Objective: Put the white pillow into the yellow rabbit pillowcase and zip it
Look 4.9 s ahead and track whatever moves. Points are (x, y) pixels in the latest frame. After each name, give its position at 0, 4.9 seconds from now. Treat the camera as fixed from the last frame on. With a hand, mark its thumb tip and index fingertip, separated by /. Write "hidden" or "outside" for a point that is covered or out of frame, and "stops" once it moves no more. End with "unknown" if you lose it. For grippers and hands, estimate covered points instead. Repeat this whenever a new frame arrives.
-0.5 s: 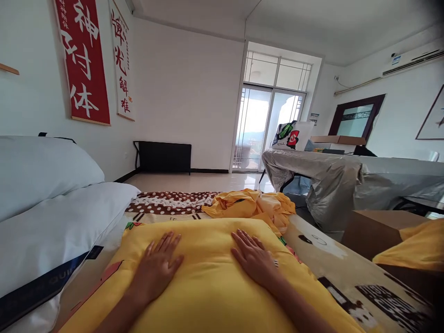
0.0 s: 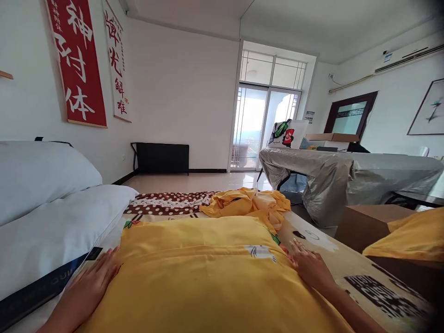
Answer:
pillow in yellow rabbit pillowcase: (201, 277) (203, 289)
left hand: (114, 272)/(122, 254) (183, 229)/(191, 224)
right hand: (290, 255)/(286, 244) (209, 240)/(202, 237)

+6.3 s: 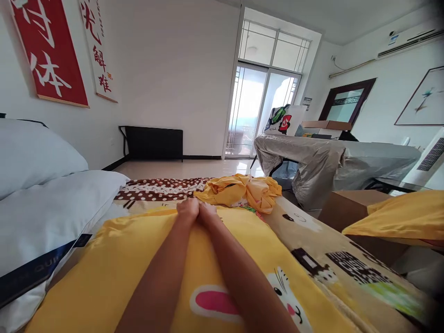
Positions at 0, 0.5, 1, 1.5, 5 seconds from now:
pillow in yellow rabbit pillowcase: (194, 273) (191, 277) (194, 273) (174, 273) (185, 274)
right hand: (194, 212)/(197, 209) (214, 212)/(214, 218) (247, 213)/(243, 211) (182, 270)/(179, 242) (206, 295)/(192, 262)

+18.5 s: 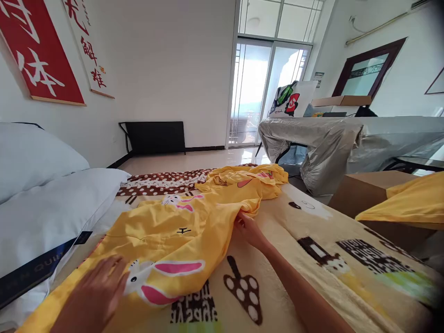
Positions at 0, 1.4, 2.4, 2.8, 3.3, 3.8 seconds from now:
left hand: (140, 269)/(148, 261) (219, 218)/(214, 224) (216, 228)/(212, 233) (204, 224)/(200, 228) (205, 233)/(203, 235) (208, 237)/(207, 241)
right hand: (234, 222)/(230, 219) (230, 237)/(233, 242) (232, 244)/(232, 246) (239, 236)/(247, 239) (240, 226)/(253, 238) (234, 233)/(238, 230)

